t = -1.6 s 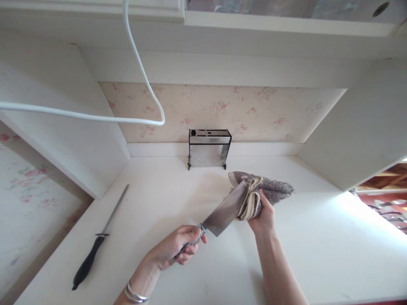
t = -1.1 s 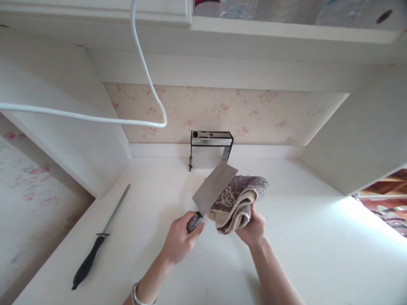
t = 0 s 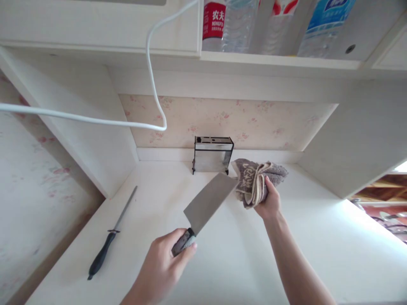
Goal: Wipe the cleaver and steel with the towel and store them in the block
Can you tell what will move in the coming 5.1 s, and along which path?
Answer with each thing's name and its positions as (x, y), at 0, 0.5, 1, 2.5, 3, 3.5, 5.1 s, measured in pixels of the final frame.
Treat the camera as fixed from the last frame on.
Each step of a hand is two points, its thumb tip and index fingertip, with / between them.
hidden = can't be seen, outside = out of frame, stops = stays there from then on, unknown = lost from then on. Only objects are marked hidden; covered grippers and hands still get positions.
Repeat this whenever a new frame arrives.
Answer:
steel cleaver with dark handle: (202, 213) (211, 178) (208, 218) (204, 220) (215, 217) (221, 217) (226, 228)
gray-brown patterned towel: (257, 180) (215, 198) (253, 186) (241, 188) (265, 202) (271, 204) (172, 217)
left hand: (194, 243)/(190, 250) (201, 220)/(205, 237) (192, 232)/(199, 244) (193, 251)/(197, 242) (214, 241)/(213, 232) (221, 237)/(219, 230) (166, 218)/(170, 213)
right hand: (262, 178)/(254, 174) (212, 213)/(210, 202) (242, 189)/(246, 181) (244, 180)/(240, 179) (281, 198)/(269, 191) (297, 207)/(275, 195) (181, 211)/(183, 208)

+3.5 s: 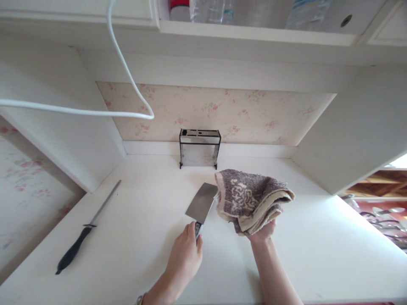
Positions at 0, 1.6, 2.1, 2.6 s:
steel cleaver with dark handle: (200, 213) (198, 225) stops
gray-brown patterned towel: (252, 200) (141, 213) (97, 223) (112, 214)
left hand: (197, 233)/(198, 225) (132, 215)/(141, 209) (95, 216)/(94, 209) (91, 218)/(102, 204)
right hand: (277, 204)/(257, 191) (151, 207)/(156, 204) unknown

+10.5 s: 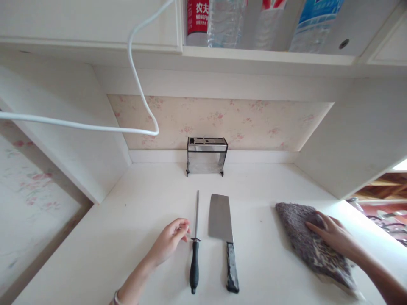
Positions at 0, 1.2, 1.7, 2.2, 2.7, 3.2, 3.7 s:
steel cleaver with dark handle: (223, 231) (224, 230) (238, 204) (231, 160) (225, 127) (219, 137) (223, 137)
left hand: (188, 225)/(191, 225) (188, 229)/(192, 235) stops

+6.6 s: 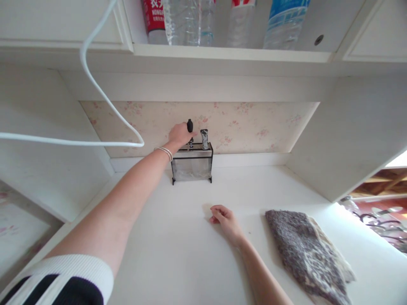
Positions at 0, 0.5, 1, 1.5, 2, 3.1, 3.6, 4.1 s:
steel cleaver with dark handle: (205, 144) (205, 144) (205, 144) (205, 144) (205, 144) (205, 144) (210, 145) (249, 148)
black-handled honing steel: (191, 140) (191, 143) (191, 142) (191, 141) (191, 142) (190, 145) (194, 145) (229, 148)
steel knife block with black frame: (192, 164) (192, 164) (192, 164) (192, 164) (192, 164) (192, 164) (196, 166) (230, 169)
left hand: (197, 133)/(189, 130) (195, 140)/(189, 137) (195, 140)/(189, 137) (195, 140)/(190, 141) (195, 141)/(191, 142) (169, 143)/(172, 146) unknown
right hand: (212, 208)/(210, 211) (213, 208)/(211, 210) (213, 209)/(211, 212) (211, 210)/(210, 213) (211, 210)/(210, 212) (212, 195)/(212, 196) (211, 144)/(209, 148) (254, 148)/(250, 152)

